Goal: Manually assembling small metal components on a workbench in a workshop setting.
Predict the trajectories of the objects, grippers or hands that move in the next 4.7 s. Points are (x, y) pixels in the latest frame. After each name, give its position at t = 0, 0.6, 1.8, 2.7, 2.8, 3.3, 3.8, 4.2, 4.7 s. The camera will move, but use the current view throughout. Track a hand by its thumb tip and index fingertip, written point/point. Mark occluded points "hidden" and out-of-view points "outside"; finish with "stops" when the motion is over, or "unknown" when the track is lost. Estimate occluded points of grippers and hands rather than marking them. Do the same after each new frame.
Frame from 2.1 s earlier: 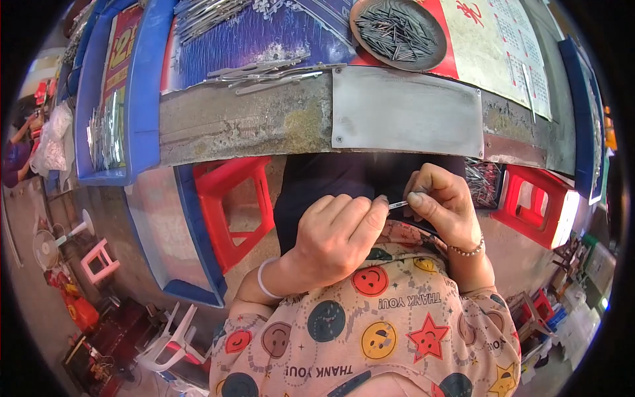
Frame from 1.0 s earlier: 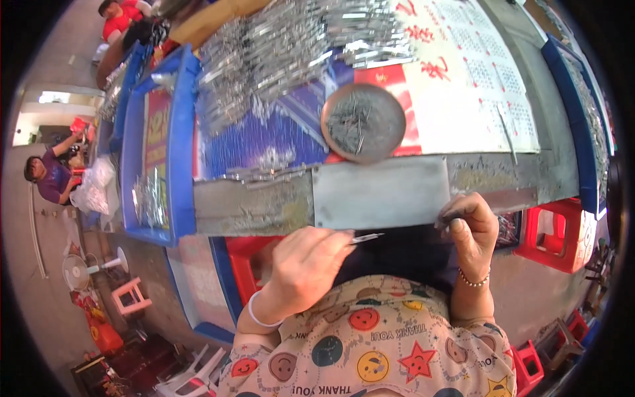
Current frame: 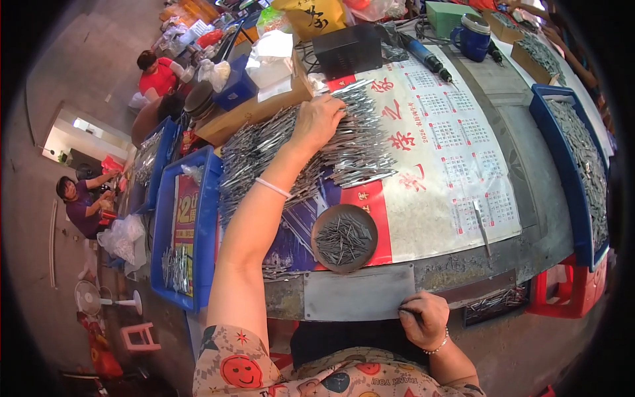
slim silver metal handle: hidden hidden (274, 269) (303, 352) (310, 354) (332, 355) (332, 355) (327, 352) (320, 356)
left hand: (342, 113)/(342, 107) (262, 250)/(263, 242) (275, 274)/(265, 271) (305, 355)/(299, 348) (313, 358)/(310, 351) (332, 361)/(334, 353) (337, 362)/(339, 354) (329, 358)/(329, 353) (323, 361)/(323, 353)
right hand: (398, 312)/(406, 310) (410, 298)/(414, 299) (425, 281)/(428, 286) (368, 249)/(368, 236) (368, 242)/(368, 228) (365, 227)/(363, 219) (356, 221)/(355, 216) (346, 291)/(344, 283) (331, 340)/(321, 326)

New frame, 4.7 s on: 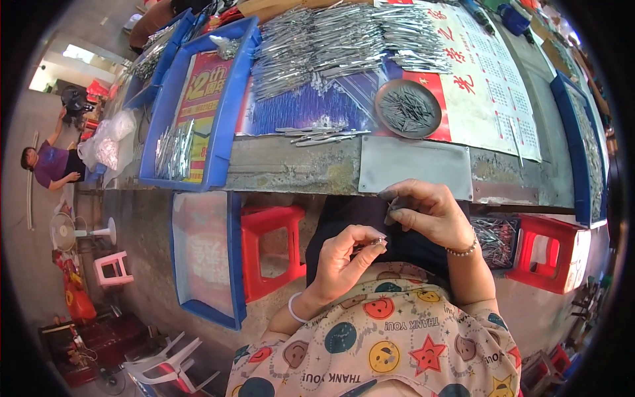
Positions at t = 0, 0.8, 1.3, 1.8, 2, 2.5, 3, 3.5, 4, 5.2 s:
slim silver metal handle: (375, 242) (386, 246) (386, 246) (384, 248) (385, 241) (383, 238) (382, 234) (390, 220) (391, 158) (413, 51)
small dark metal pin: hidden (396, 235) (392, 237) (388, 243) (392, 235) (394, 228) (396, 221) (398, 214) (401, 156) hidden
left hand: (378, 248)/(379, 237) (385, 253)/(387, 243) (382, 252)/(386, 247) (381, 254)/(385, 251) (386, 252)/(382, 247) (383, 244)/(375, 241) (381, 241)/(374, 237) (383, 228)/(379, 224) (387, 165)/(386, 157) (412, 57)/(414, 48)
right hand: (396, 215)/(385, 197) (403, 226)/(405, 224) (398, 227)/(401, 225) (388, 238)/(394, 234) (394, 230)/(399, 230) (391, 232)/(396, 231) (387, 225)/(393, 226) (413, 207)/(415, 209) (469, 179)/(472, 182) (456, 189)/(465, 185)

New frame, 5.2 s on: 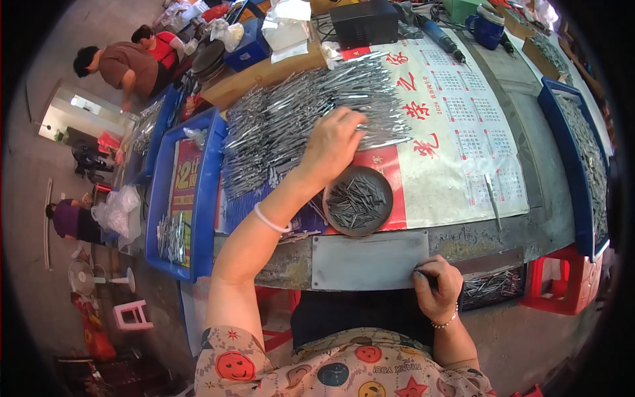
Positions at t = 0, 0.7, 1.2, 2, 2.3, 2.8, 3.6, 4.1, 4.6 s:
slim silver metal handle: hidden (289, 228) (265, 228) (316, 309) (330, 310) (336, 309) (333, 319) (334, 322) (338, 325)
left hand: (363, 133)/(364, 122) (287, 234)/(282, 225) (261, 235)/(258, 229) (312, 318)/(319, 306) (325, 321)/(331, 308) (325, 317)/(341, 304) (327, 328)/(334, 319) (329, 331)/(335, 321) (333, 333)/(338, 326)
right hand: (414, 275)/(421, 272) (430, 256)/(433, 258) (421, 245)/(424, 247) (383, 183)/(378, 174) (381, 186)/(382, 176) (376, 161)/(381, 174) (350, 283)/(342, 284) (345, 307)/(342, 299) (351, 327)/(349, 318)

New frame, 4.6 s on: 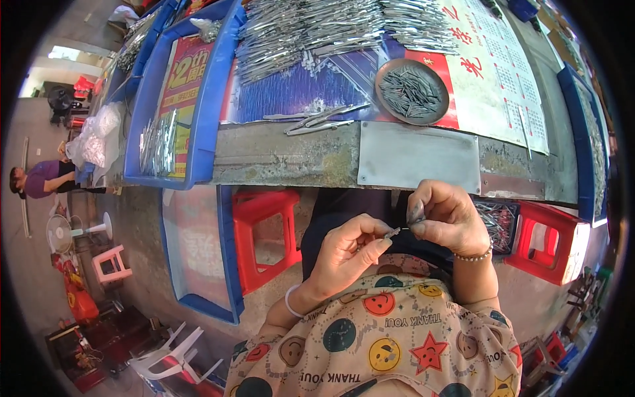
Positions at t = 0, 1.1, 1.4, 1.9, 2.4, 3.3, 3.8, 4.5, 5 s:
slim silver metal handle: (391, 233) (388, 236) (386, 244) (390, 235) (393, 236) (400, 226) (407, 222) (399, 150) outside
small dark metal pin: (405, 228) (400, 231) (398, 241) (400, 232) hidden hidden hidden (413, 148) hidden
left hand: (386, 244)/(390, 235) (381, 245)/(386, 238) (381, 249)/(384, 243) (382, 246)/(381, 236) (381, 245)/(382, 234) (387, 237)/(391, 222) (394, 234)/(399, 219) (392, 155)/(397, 142) outside
right hand: (417, 230)/(417, 217) (409, 232)/(413, 214) (409, 243)/(413, 226) (404, 229)/(407, 223) (402, 229)/(412, 229) (409, 221)/(416, 221) (417, 217)/(422, 217) (467, 181)/(473, 179) (464, 179)/(472, 178)

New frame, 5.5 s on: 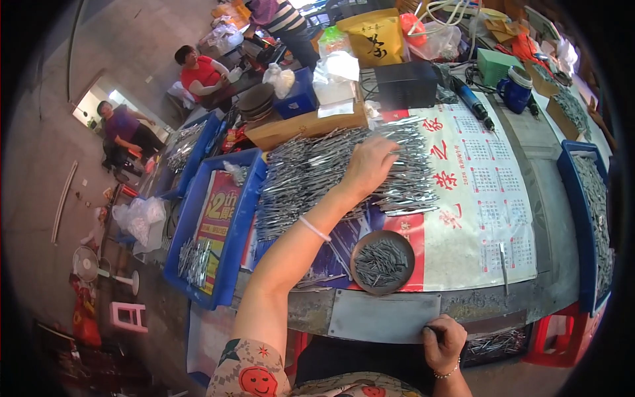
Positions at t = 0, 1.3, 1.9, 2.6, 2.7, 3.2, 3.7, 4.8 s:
slim silver metal handle: hidden (299, 273) (272, 277) (339, 369) (343, 373) (347, 378) (340, 374) (337, 360)
left hand: (396, 158)/(396, 152) (293, 273)/(289, 269) (265, 288)/(264, 280) (329, 377)/(335, 369) (333, 381)/(339, 373) (337, 385)/(344, 377) (334, 382)/(339, 375) (330, 365)/(337, 357)
right hand: (425, 330)/(431, 328) (440, 313)/(443, 316) (438, 310)/(442, 313) (402, 251)/(396, 239) (403, 245)/(398, 237) (402, 246)/(401, 240) (400, 248)/(404, 240) (353, 355)/(347, 348)

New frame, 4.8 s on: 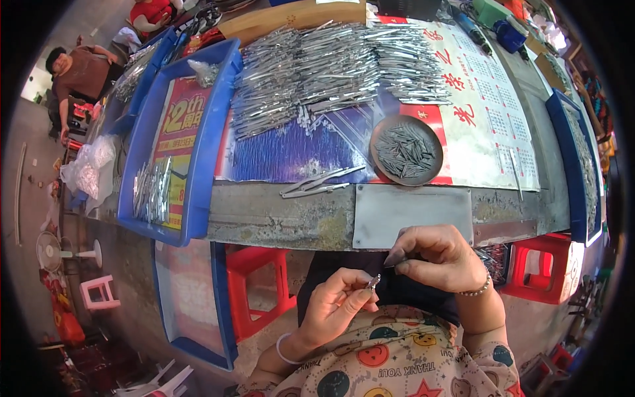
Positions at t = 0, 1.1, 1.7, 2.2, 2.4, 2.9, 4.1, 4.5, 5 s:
slim silver metal handle: (372, 284) (378, 284) (380, 296) hidden hidden hidden hidden (409, 263) (391, 271)
small dark metal pin: (391, 266) (390, 275) (395, 293) hidden hidden hidden hidden (422, 254) (398, 261)
left hand: (366, 293)/(370, 281) (368, 294)/(373, 282) (367, 300)/(370, 294) (335, 278)/(340, 270) (314, 240)/(298, 209) (385, 130)/(387, 115) (397, 225)/(390, 199) (396, 276)/(398, 262) (382, 284)/(385, 277)
right hand: (402, 270)/(393, 262) (403, 276)/(400, 262) (404, 294)/(402, 285) (397, 277)/(399, 265) (394, 247)/(390, 236) (512, 175)/(484, 154) (477, 206)/(467, 198) (427, 241)/(428, 241) (403, 250)/(406, 250)

